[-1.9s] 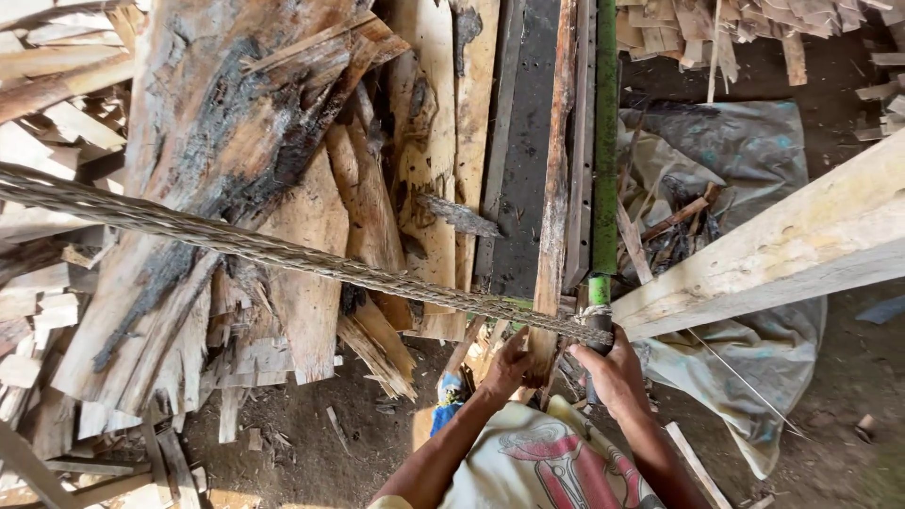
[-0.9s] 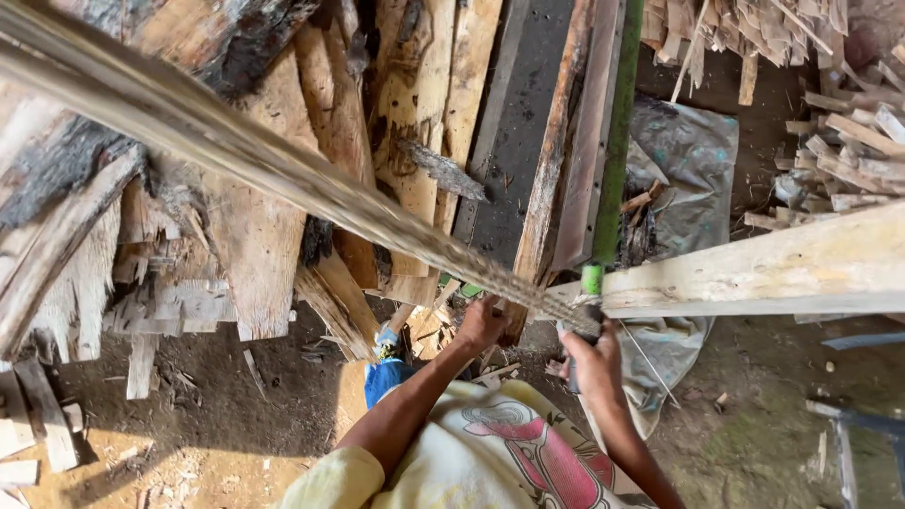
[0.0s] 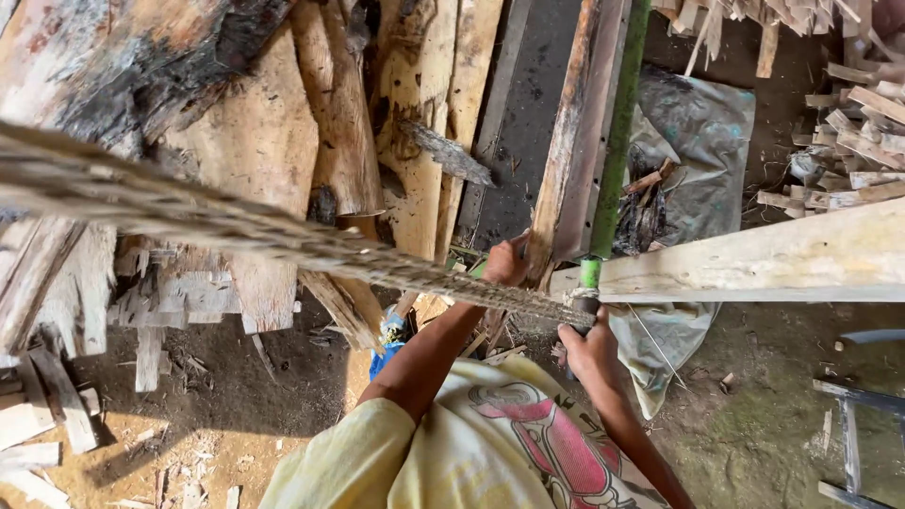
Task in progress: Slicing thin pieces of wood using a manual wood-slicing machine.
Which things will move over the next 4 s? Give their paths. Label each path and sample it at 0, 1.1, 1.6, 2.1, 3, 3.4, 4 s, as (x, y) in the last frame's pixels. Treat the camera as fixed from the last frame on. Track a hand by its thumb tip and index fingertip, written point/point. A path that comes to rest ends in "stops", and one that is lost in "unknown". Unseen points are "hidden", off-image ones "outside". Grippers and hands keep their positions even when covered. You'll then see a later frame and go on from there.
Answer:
green slicer blade lever with black handle: (608, 170) (606, 165) (613, 124) (637, 98) (661, 135) (661, 121) (666, 161)
long narrow wood strip: (561, 141) (550, 145) (548, 109) (423, 117) hidden hidden hidden
left hand: (531, 251)/(531, 229) (508, 257)/(516, 234) (516, 261)/(510, 248) (445, 297)/(442, 281) (349, 280)/(304, 241) (298, 242)/(265, 225) (163, 189)/(93, 175)
right hand: (565, 326)/(585, 305) (547, 330)/(567, 315) (556, 325)/(574, 314) (579, 322)/(581, 313) (624, 299)/(633, 287) (616, 302)/(624, 295) (633, 291)/(644, 281)

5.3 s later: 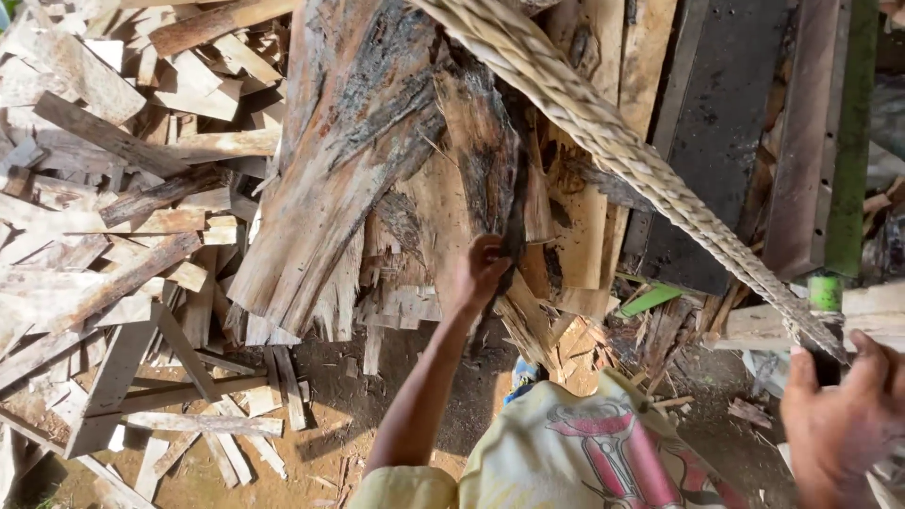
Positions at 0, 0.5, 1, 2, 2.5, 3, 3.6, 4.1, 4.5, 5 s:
green slicer blade lever with black handle: (846, 177) (843, 152) (843, 152) (843, 152) (843, 152) (843, 152) (843, 152) (843, 152) (818, 162) (818, 164)
small grey bark piece: (617, 188) (617, 188) (617, 188) (629, 167) hidden hidden hidden hidden hidden hidden
dark bark strip: (512, 233) (635, 298) (894, 178) hidden hidden hidden hidden hidden hidden hidden
orange wood slab with black stains: (477, 141) (477, 141) (477, 141) (545, 98) (739, 93) (673, 116) (640, 116) (681, 204) (720, 166) (727, 147)
thin pale wood offcut: hidden hidden hidden hidden (756, 27) (737, 121) hidden hidden hidden hidden
left hand: (510, 259)/(507, 243) (632, 301)/(627, 282) (504, 207)/(447, 190) (509, 251)/(506, 226) (526, 294)/(538, 283) (509, 292)/(515, 266) (560, 265)/(561, 245) (620, 310)/(619, 286) (651, 260)/(639, 215) (669, 233)/(658, 188)
right hand: (802, 355)/(857, 343) (615, 339)/(635, 303) (827, 201)/outside (626, 194)/(648, 177) (665, 162)/(688, 150) (718, 170)/(714, 166) (637, 242)/(620, 237) (737, 336)/(722, 331) (749, 341)/(785, 308) (760, 344)/(798, 312)

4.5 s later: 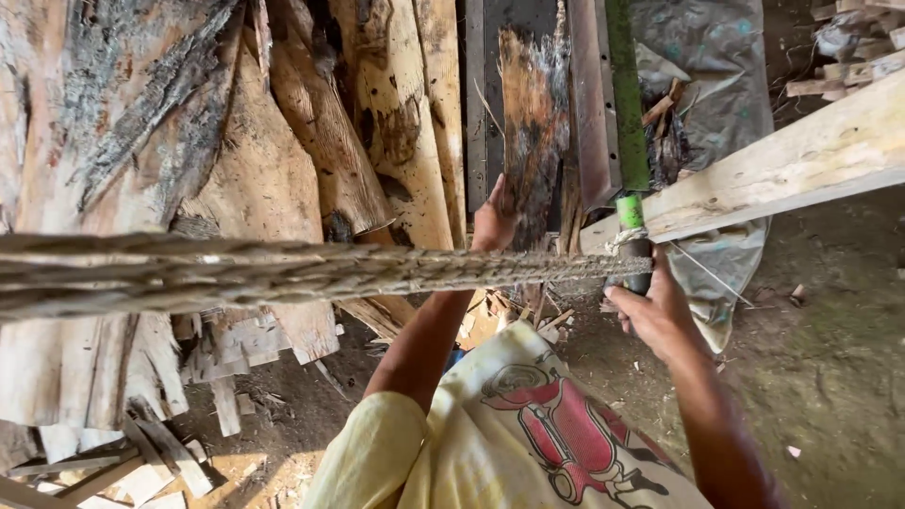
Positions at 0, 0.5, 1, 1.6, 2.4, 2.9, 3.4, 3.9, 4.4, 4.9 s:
green slicer blade lever with black handle: (626, 106) (627, 107) (588, 129) (617, 114) (624, 121) (611, 128) (622, 124) (596, 144) (609, 136) (615, 128)
orange wood slab with black stains: (534, 139) (545, 116) (541, 121) (503, 117) (528, 136) (545, 125) (532, 136) (546, 135) (500, 157) (469, 149)
left hand: (521, 217)/(499, 174) (531, 184)/(509, 140) (532, 184)/(507, 146) (516, 205)/(483, 171) (508, 194)/(497, 170) (523, 169)/(522, 138) (525, 169)/(507, 138) (534, 170)/(515, 131) (458, 222)/(467, 189) (383, 150)/(409, 141)
right hand: (609, 291)/(633, 247) (618, 290)/(644, 248) (571, 295)/(592, 269) (598, 289)/(622, 261) (604, 294)/(625, 262) (599, 299)/(634, 249) (631, 300)/(659, 229) (586, 303)/(613, 260) (602, 306)/(632, 253) (617, 299)/(654, 238)

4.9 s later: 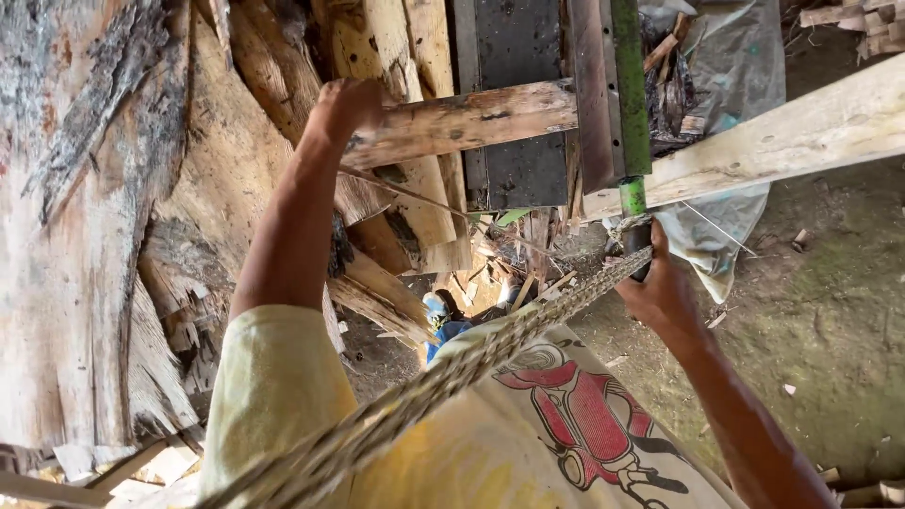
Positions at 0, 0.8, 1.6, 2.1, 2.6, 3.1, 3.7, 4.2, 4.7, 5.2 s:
green slicer blade lever with black handle: (628, 99) (611, 110) (632, 95) (643, 108) (652, 99) (611, 106) (637, 92) (637, 84) (644, 104) (636, 103)
orange wood slab with black stains: (464, 122) (454, 121) (421, 64) (442, 136) (456, 132) (436, 121) (519, 120) (523, 98) (538, 177) (500, 198)
left hand: (370, 129)/(397, 117) (416, 133)/(426, 90) (423, 93)/(417, 77) (459, 146)/(437, 139) (483, 147)/(457, 147) (474, 146)/(446, 137) (513, 165)/(490, 135) (498, 172)/(495, 149) (466, 175)/(462, 162) (525, 251)/(522, 247)
right hand: (627, 281)/(667, 215) (601, 287)/(637, 234) (610, 277)/(640, 234) (620, 276)/(647, 230) (635, 276)/(660, 225) (595, 284)/(620, 250) (616, 276)/(639, 228) (616, 275)/(638, 231) (620, 277)/(640, 236) (618, 278)/(633, 242)

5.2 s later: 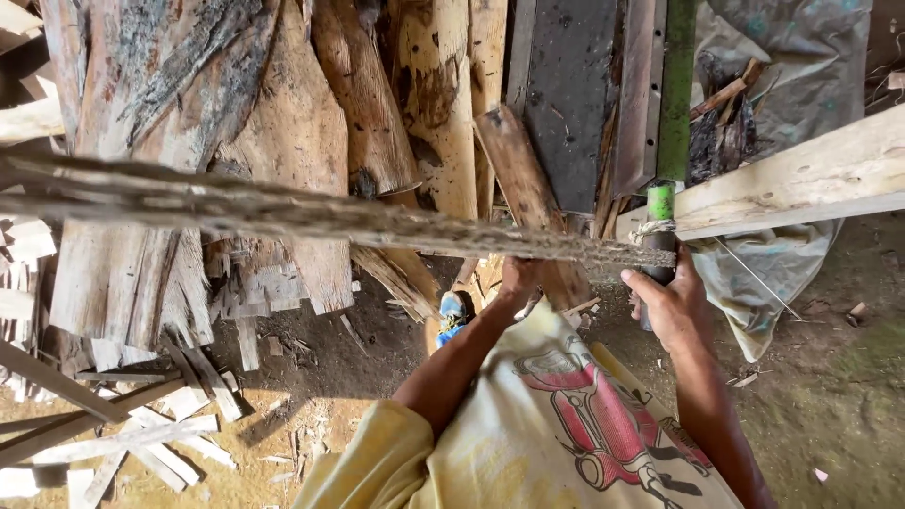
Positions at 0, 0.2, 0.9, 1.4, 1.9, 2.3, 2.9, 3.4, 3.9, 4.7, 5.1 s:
green slicer blade lever with black handle: (672, 99) (668, 103) (653, 77) (643, 83) (657, 86) (620, 102) (645, 93) (675, 132) (665, 139) (668, 106) (696, 124)
orange wood slab with black stains: (530, 198) (554, 171) (576, 92) (586, 80) (590, 90) (589, 77) (536, 141) (370, 185) outside hidden hidden
large wood sheet with dark bark streak: (149, 113) (149, 113) (149, 113) (149, 113) (149, 113) (149, 113) (149, 113) (149, 113) (149, 113) (149, 113) (17, 177)
left hand: (546, 253)/(543, 250) (533, 210)/(534, 202) (557, 138)/(568, 108) (574, 97)/(572, 113) (572, 105)/(570, 107) (567, 134)/(574, 117) (499, 189)/(509, 169) (393, 254)/(376, 237) outside (284, 247)/(250, 249) (140, 324)/(121, 353)
right hand: (629, 272)/(650, 241) (623, 270)/(647, 239) (614, 267)/(661, 214) (616, 267)/(654, 212) (630, 266)/(672, 211) (585, 267)/(613, 234) (611, 276)/(645, 236) (639, 274)/(654, 243) (654, 240)/(672, 205) (644, 272)/(665, 247) (663, 262)/(682, 236)

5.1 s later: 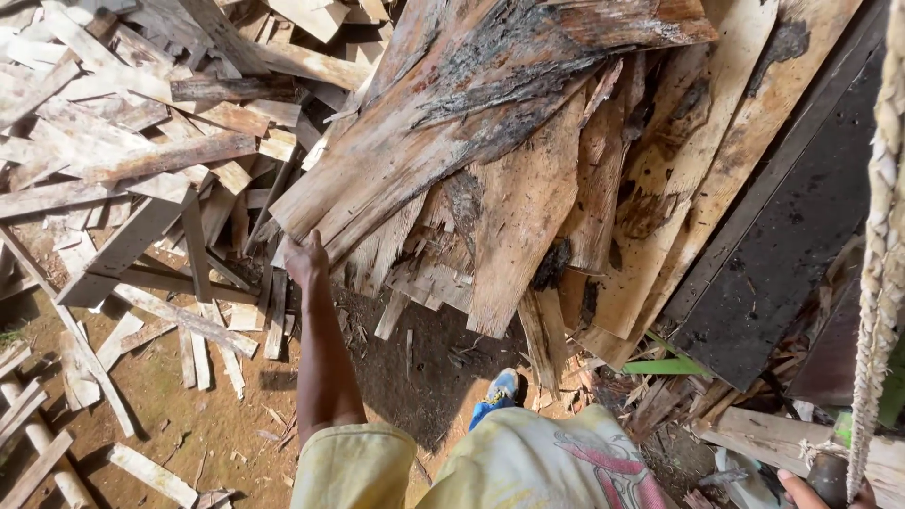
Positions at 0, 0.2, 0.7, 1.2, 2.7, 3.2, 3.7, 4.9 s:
green slicer blade lever with black handle: (888, 368) (886, 357) outside (901, 289) (902, 333) (902, 333) (902, 333) (816, 331)
large wood sheet with dark bark streak: (445, 99) (448, 100) (474, 103) (447, 196) (634, 215) stops
short broad brown wood piece: (636, 23) (636, 23) (660, 10) (646, 99) (670, 249) (629, 328) (681, 355) (732, 274)
left hand: (313, 228)/(279, 240) (291, 230)/(280, 244) (328, 235)/(325, 227) (245, 374)/(234, 368) (684, 148)/(698, 138) (687, 211)/(700, 188) (648, 410)/(645, 420) (701, 303)/(698, 311)
right hand: (782, 471)/(814, 459) (779, 470)/(810, 456) (765, 474)/(793, 462) (778, 464)/(796, 468) (760, 477)/(798, 475) (672, 441)/(667, 441) (687, 458)/(685, 464) (703, 451)/(733, 448)

